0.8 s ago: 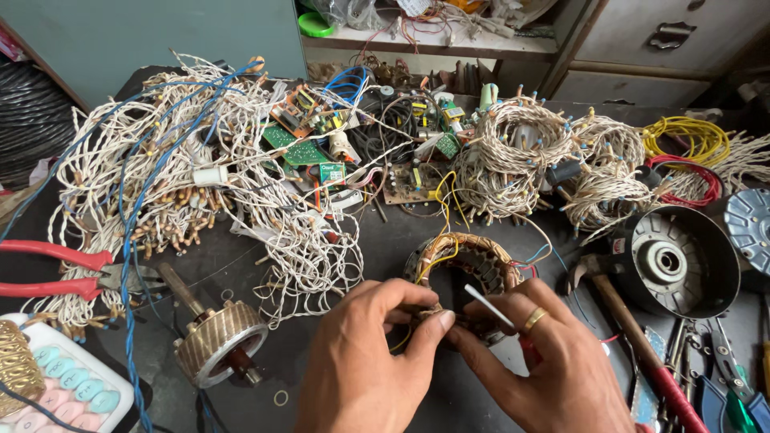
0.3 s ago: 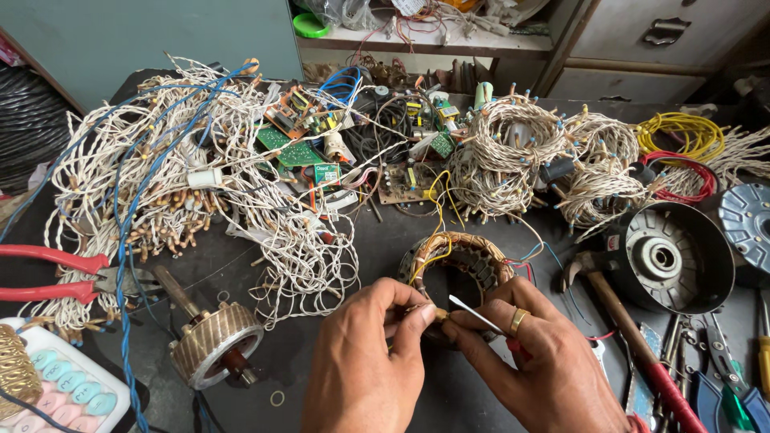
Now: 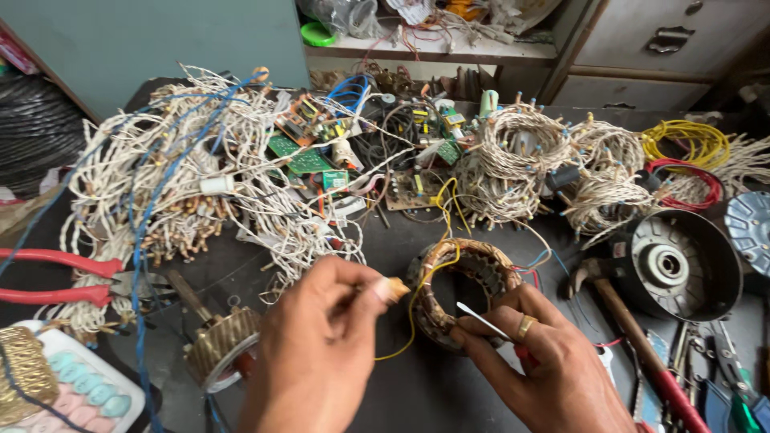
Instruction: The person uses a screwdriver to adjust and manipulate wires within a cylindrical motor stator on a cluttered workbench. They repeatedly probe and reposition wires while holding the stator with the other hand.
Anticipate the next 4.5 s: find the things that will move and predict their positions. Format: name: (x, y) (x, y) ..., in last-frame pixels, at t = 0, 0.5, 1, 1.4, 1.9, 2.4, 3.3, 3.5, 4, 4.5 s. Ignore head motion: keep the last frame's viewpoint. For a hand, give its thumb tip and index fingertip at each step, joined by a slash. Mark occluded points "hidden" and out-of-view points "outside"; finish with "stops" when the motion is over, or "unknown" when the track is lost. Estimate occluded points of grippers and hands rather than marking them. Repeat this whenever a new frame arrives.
red-handled screwdriver: (508, 337) (553, 326) (713, 274) (720, 273) (665, 279) (556, 385) hidden hidden hidden hidden
small tan insulation scrap: (396, 290) (375, 276) hidden hidden hidden (219, 272) (225, 286) stops
left hand: (378, 283)/(373, 285) (353, 276)/(360, 271) (249, 257)/(250, 263) (241, 239)/(231, 256) (226, 265)/(216, 253) (203, 281)/(200, 267) (517, 321)/(492, 274) (512, 331)/(498, 292) (509, 335)/(505, 278) (509, 342)/(525, 286)
right hand: (470, 351)/(466, 323) (499, 301)/(494, 289) (665, 240)/(643, 249) (669, 242)/(651, 252) (611, 273)/(602, 276) (545, 403)/(557, 404) (546, 289)/(538, 257) (529, 284)/(528, 262) (564, 298)/(564, 285) (587, 292)/(578, 284)

